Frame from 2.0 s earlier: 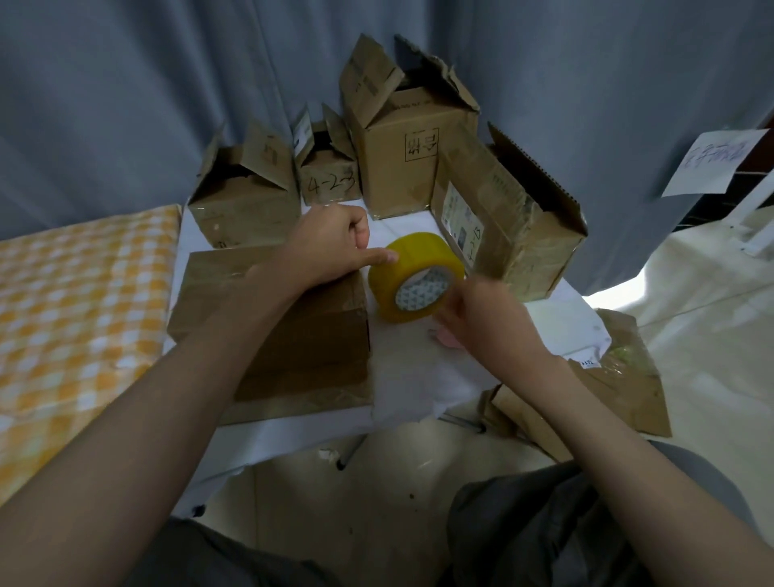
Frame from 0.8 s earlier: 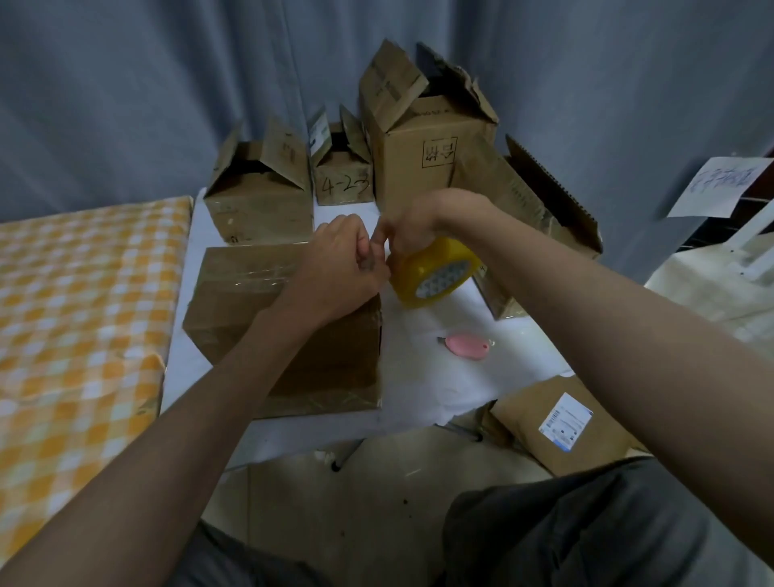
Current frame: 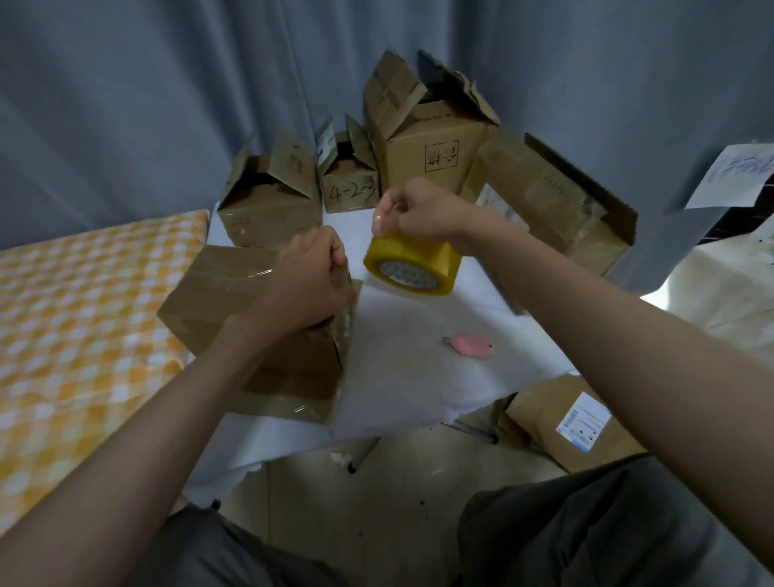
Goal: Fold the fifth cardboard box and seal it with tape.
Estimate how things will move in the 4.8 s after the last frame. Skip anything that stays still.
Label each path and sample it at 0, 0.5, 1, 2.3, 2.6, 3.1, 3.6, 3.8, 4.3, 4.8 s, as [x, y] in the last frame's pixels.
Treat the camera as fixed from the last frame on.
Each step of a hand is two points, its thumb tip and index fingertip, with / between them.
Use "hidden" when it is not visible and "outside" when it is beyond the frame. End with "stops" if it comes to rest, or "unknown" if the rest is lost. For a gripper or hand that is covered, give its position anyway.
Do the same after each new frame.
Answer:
brown cardboard box with taped seam: [264, 327] [256, 328] [247, 333] [287, 329] [228, 346] [268, 351] stops
yellowish roll of packing tape: [412, 263] [398, 277] [403, 303] [417, 308] [424, 320] [452, 338] [438, 310] [434, 325] [415, 352] [401, 362]
left hand: [350, 284]/[338, 261] [349, 281]/[310, 228] [350, 340]/[353, 260] [255, 280]/[201, 268] [388, 268]/[376, 250] [429, 272]/[433, 279] [408, 241]/[415, 251] [374, 224]/[382, 237] [344, 194]/[337, 199] [347, 185]/[338, 185]
right hand: [370, 223]/[371, 224] [385, 231]/[378, 230] [396, 256]/[388, 252] [413, 259]/[404, 255] [416, 268]/[409, 263] [442, 267]/[452, 229] [415, 310]/[420, 315] [409, 277]/[418, 307] [408, 316]/[411, 345] [383, 335]/[380, 341]

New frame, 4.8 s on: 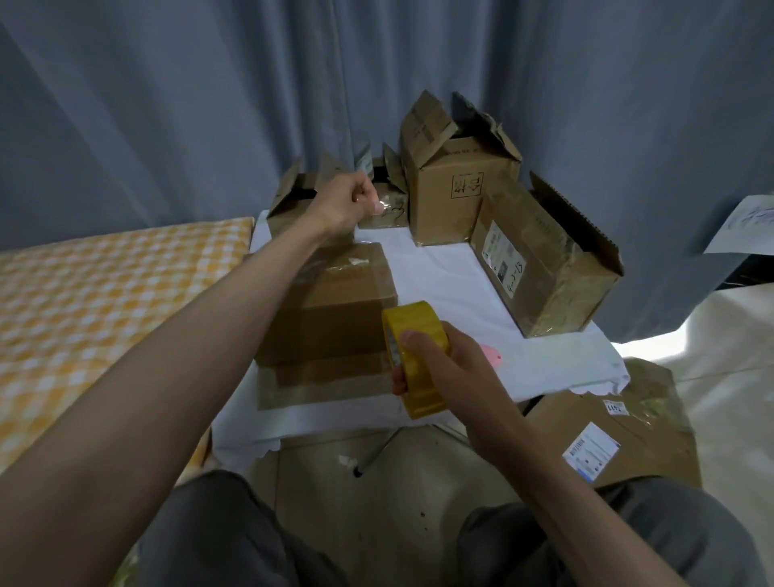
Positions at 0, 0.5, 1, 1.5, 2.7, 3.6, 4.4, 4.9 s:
brown cardboard box with taped seam: [327, 315] [328, 317] [321, 302] [322, 288] [311, 287] stops
yellowish roll of packing tape: [417, 358] [417, 364] [414, 348] [410, 337] [406, 341] [406, 340] [407, 341] [420, 359]
small pink box cutter: [489, 356] [489, 356] [489, 356] [489, 356] [413, 272] [432, 282] [457, 346] [457, 346]
left hand: [383, 205]/[376, 204] [383, 237]/[377, 224] [398, 282]/[399, 262] [403, 283]/[391, 243] [407, 310]/[387, 249] [410, 309]/[386, 250] [409, 309]/[386, 249] [387, 269]/[386, 255]
right hand: [406, 329]/[402, 335] [404, 341]/[402, 344] [403, 328]/[398, 333] [398, 310]/[396, 318] [414, 277]/[405, 270] [431, 286]/[424, 284] [396, 294]/[402, 305] [403, 310]/[415, 310]

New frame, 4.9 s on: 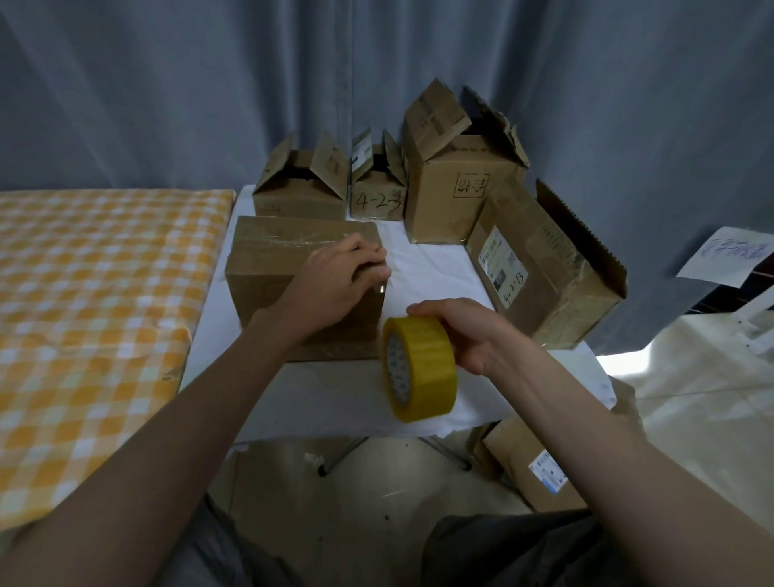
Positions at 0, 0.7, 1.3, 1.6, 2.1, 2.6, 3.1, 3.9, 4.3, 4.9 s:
brown cardboard box with taped seam: [302, 278] [298, 277] [298, 277] [298, 277] [298, 277] [294, 282] [278, 302] [284, 319] stops
yellowish roll of packing tape: [417, 368] [429, 346] [421, 362] [443, 377] [464, 338] [440, 293] [443, 323] stops
left hand: [387, 265]/[386, 250] [420, 285]/[419, 276] [393, 280]/[394, 284] [402, 279]/[403, 281] [408, 264]/[402, 227] [363, 285]/[374, 249] [333, 326]/[347, 288] [334, 352]/[340, 315] [344, 348]/[354, 327] [342, 342]/[346, 340]
right hand: [400, 312]/[412, 312] [431, 282]/[427, 289] [403, 320]/[410, 275] [418, 307]/[427, 302] [457, 282]/[463, 270] [422, 299]/[419, 275] [358, 236]/[348, 236] [370, 273]/[369, 268] [382, 284]/[368, 268] [372, 281]/[371, 284]

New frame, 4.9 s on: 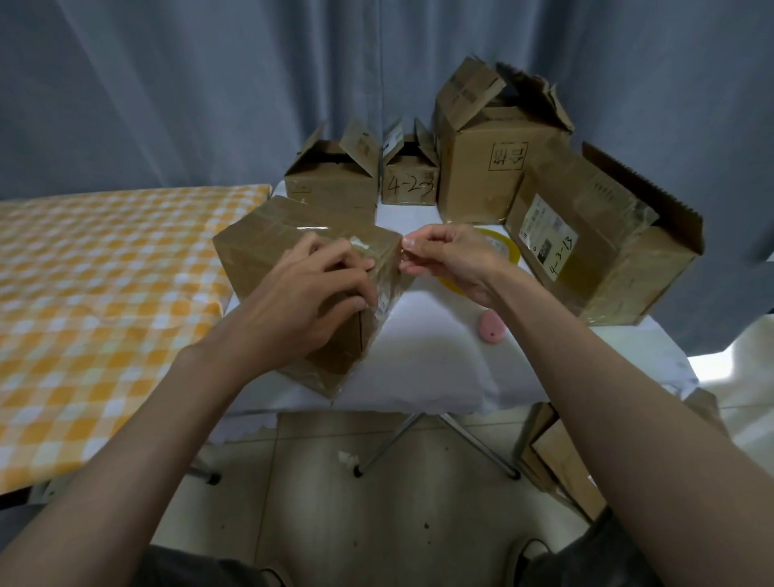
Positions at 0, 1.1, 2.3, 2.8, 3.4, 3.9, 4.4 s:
brown cardboard box with taped seam: [312, 288] [307, 282] [311, 286] [310, 283] [311, 286] [312, 278] [308, 270]
left hand: [368, 296]/[373, 298] [395, 266]/[369, 257] [377, 307]/[375, 259] [382, 292]/[369, 276] [377, 289]/[364, 276] [381, 263]/[363, 224] [246, 209]/[230, 209]
right hand: [402, 247]/[401, 250] [385, 273]/[401, 241] [415, 271]/[389, 262] [397, 265]/[401, 243] [389, 262]/[398, 243] [395, 246]/[404, 248] [343, 246]/[384, 223]

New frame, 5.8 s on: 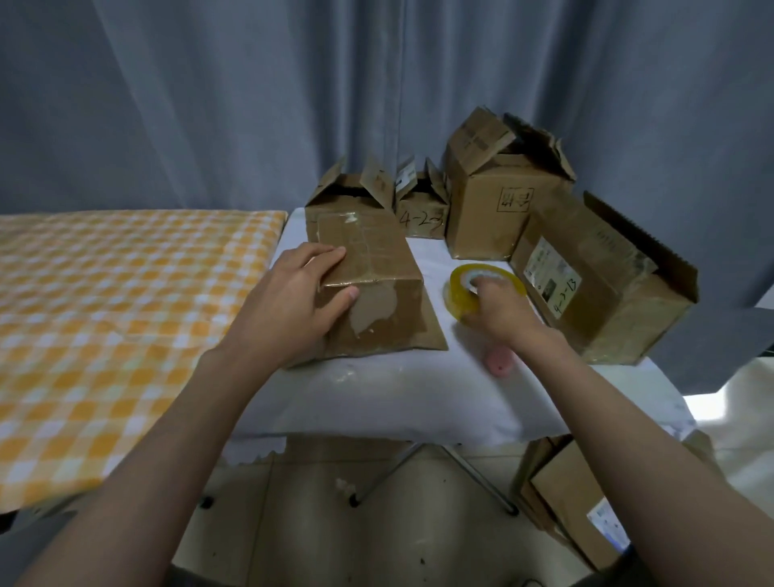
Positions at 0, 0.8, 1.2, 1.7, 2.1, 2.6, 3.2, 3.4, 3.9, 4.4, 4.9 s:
yellowish roll of packing tape: [484, 293] [536, 314] [527, 317] [523, 323] [547, 337] [524, 320] [484, 287] [487, 288] [479, 313] [475, 310] [475, 305]
left hand: [355, 285]/[340, 243] [467, 307]/[459, 261] [502, 302]/[491, 252] [459, 286]/[475, 258] [478, 275]/[464, 273] [366, 236]/[362, 243] [286, 271]/[288, 278] [293, 277]/[297, 283] [314, 303]/[276, 288] [427, 293]/[421, 254] [430, 293]/[420, 255]
right hand: [464, 314]/[469, 302] [534, 329]/[524, 300] [521, 331]/[513, 304] [523, 341]/[509, 310] [529, 319]/[537, 323] [522, 249]/[516, 288] [422, 255]/[483, 249] [423, 257]/[477, 256] [425, 275]/[461, 286] [447, 264]/[452, 280] [479, 237]/[474, 264]

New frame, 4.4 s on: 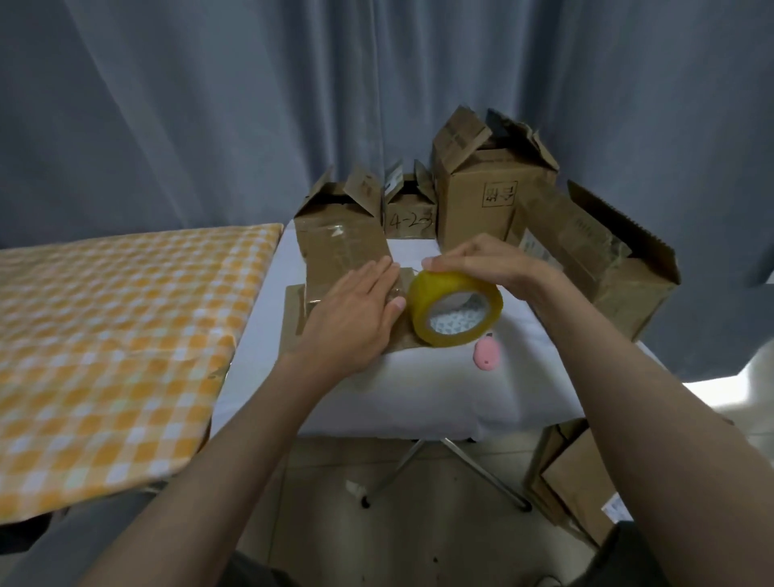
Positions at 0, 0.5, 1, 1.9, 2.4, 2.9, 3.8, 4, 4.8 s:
brown cardboard box with taped seam: [347, 284] [349, 284] [348, 285] [366, 298] [362, 297] [351, 291] stops
yellowish roll of packing tape: [455, 306] [457, 301] [457, 301] [444, 306] [460, 293] [459, 300] [461, 304] [464, 305] [455, 288]
small pink box cutter: [486, 352] [486, 352] [476, 334] [454, 293] [441, 322] [509, 370] [503, 365] stops
left hand: [402, 292]/[397, 255] [406, 292]/[396, 256] [402, 272]/[397, 283] [437, 272]/[395, 262] [439, 276]/[395, 262] [439, 277]/[395, 264] [409, 255]/[396, 263] [416, 268]/[397, 264] [424, 269]/[400, 268]
right hand: [423, 263]/[432, 278] [456, 234]/[453, 261] [465, 344]/[484, 342] [444, 281]/[443, 278] [442, 322]/[434, 325] [484, 371]/[499, 353] [424, 268]/[413, 284] [420, 274]/[416, 281] [421, 269]/[416, 278]

